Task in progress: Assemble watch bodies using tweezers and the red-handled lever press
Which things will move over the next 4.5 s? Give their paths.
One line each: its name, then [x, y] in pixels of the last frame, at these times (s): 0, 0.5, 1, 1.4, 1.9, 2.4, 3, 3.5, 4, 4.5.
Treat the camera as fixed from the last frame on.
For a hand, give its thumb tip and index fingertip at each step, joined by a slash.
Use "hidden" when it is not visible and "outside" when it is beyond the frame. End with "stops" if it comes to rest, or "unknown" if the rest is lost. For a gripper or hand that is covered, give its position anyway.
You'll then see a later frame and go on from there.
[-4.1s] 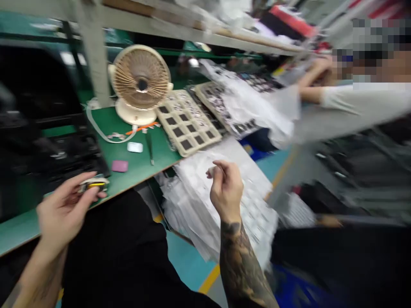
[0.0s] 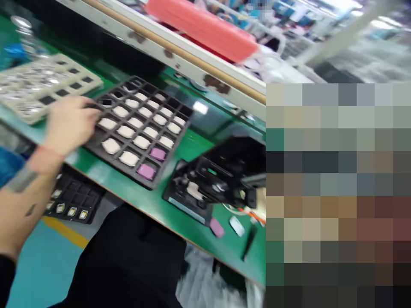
black tweezers: [249, 242] [249, 242] [282, 275] outside [230, 245] [223, 235] [223, 238] [341, 240] [255, 250] [250, 243]
cream watch body: hidden hidden [184, 217] [198, 214] [201, 216] [202, 216] [198, 211] [194, 217] [199, 229] [197, 234]

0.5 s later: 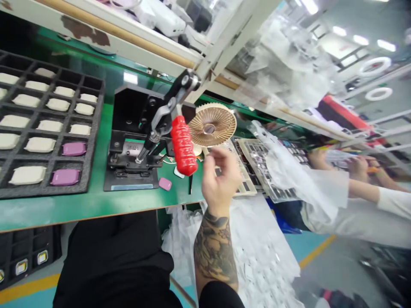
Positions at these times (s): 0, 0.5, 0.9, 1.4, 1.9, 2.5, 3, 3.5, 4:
black tweezers: [191, 183] [207, 186] [216, 206] [170, 191] [163, 187] [164, 190] [222, 146] [194, 179] [190, 177]
cream watch body: hidden [128, 194] [140, 183] [141, 184] [141, 184] [137, 182] [140, 187] [149, 194] [149, 199]
right hand: [207, 156]/[207, 149] [204, 185]/[202, 175] [196, 190]/[199, 184] [158, 189]/[158, 184] [159, 189]/[154, 188] [168, 191]/[168, 187] [208, 148]/[207, 145] [203, 182]/[196, 172] [220, 149]/[219, 145]

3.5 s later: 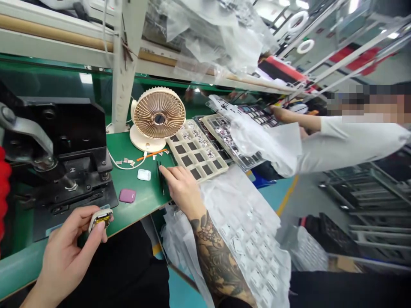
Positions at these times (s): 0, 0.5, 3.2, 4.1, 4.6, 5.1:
cream watch body: [101, 219] [102, 226] [92, 213] [52, 229] [51, 230] [40, 237]
cream watch back cover: hidden hidden [223, 222] [52, 226] [51, 229] [39, 235]
left hand: [101, 223]/[100, 214] [106, 228]/[106, 217] [101, 220]/[93, 200] [61, 228]/[65, 210] [59, 227]/[65, 204] [63, 242]/[59, 222]
right hand: [171, 176]/[161, 168] [184, 135]/[182, 131] [222, 220]/[217, 212] [82, 225]/[69, 208] [77, 211]/[79, 186] unknown

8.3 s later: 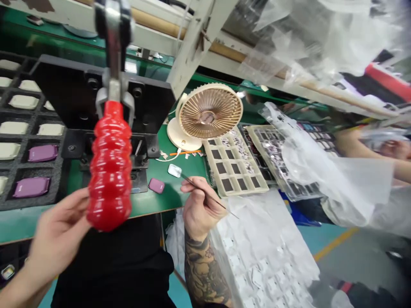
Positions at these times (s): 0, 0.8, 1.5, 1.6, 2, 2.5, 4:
black tweezers: [207, 194] [156, 197] [161, 195] [160, 212] [204, 146] [189, 182] [189, 182]
cream watch body: hidden [111, 192] [102, 191] [98, 192] [119, 196] [142, 199] [124, 206]
left hand: [108, 207]/[110, 185] [126, 197]/[128, 178] [115, 195]/[120, 176] [113, 194]/[116, 177] [119, 201]/[119, 180] [130, 204]/[133, 192] [138, 204]/[135, 207]
right hand: [191, 188]/[191, 181] [145, 193]/[142, 189] [158, 195]/[154, 193] [181, 198]/[177, 201] [194, 142]/[191, 134] [225, 163]/[216, 156] [140, 195]/[134, 195]

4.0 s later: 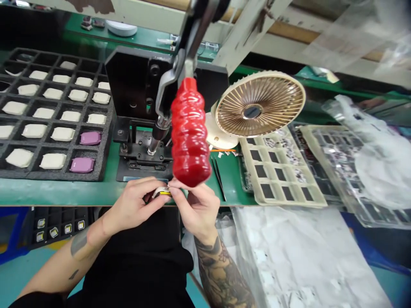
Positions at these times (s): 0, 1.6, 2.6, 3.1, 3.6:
cream watch body: [162, 192] [156, 185] [156, 178] [160, 188] [142, 181]
cream watch back cover: hidden [281, 256] [157, 178] [160, 186] [142, 180]
left hand: [168, 195]/[164, 198] [159, 190]/[156, 173] [157, 187]/[159, 168] [156, 190]/[162, 182] [149, 191]/[144, 171]
right hand: [172, 186]/[168, 185] [282, 258]/[274, 243] [158, 186]/[158, 174] [169, 186]/[162, 183] unknown

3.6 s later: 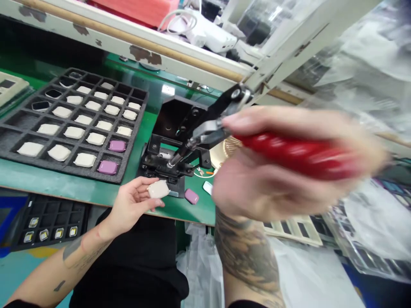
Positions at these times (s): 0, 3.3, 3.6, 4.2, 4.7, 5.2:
black tweezers: hidden [244, 219] [196, 205] [196, 205] [202, 212] [262, 184]
cream watch body: [40, 105] [162, 189] [165, 190] [165, 190] [162, 185] [165, 194]
left hand: [165, 199]/[160, 181] [161, 196]/[161, 179] [168, 195]/[168, 181] [168, 195]/[168, 181] [161, 188]/[162, 177] [161, 195]/[162, 186]

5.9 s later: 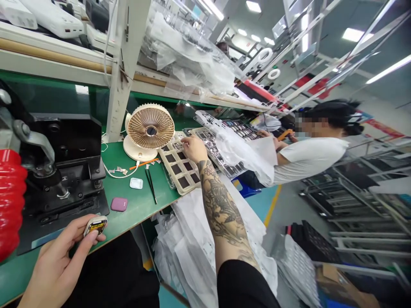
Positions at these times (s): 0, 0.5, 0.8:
right hand: [186, 144]/[182, 142] [191, 147]/[189, 146] [136, 180]/[137, 182]

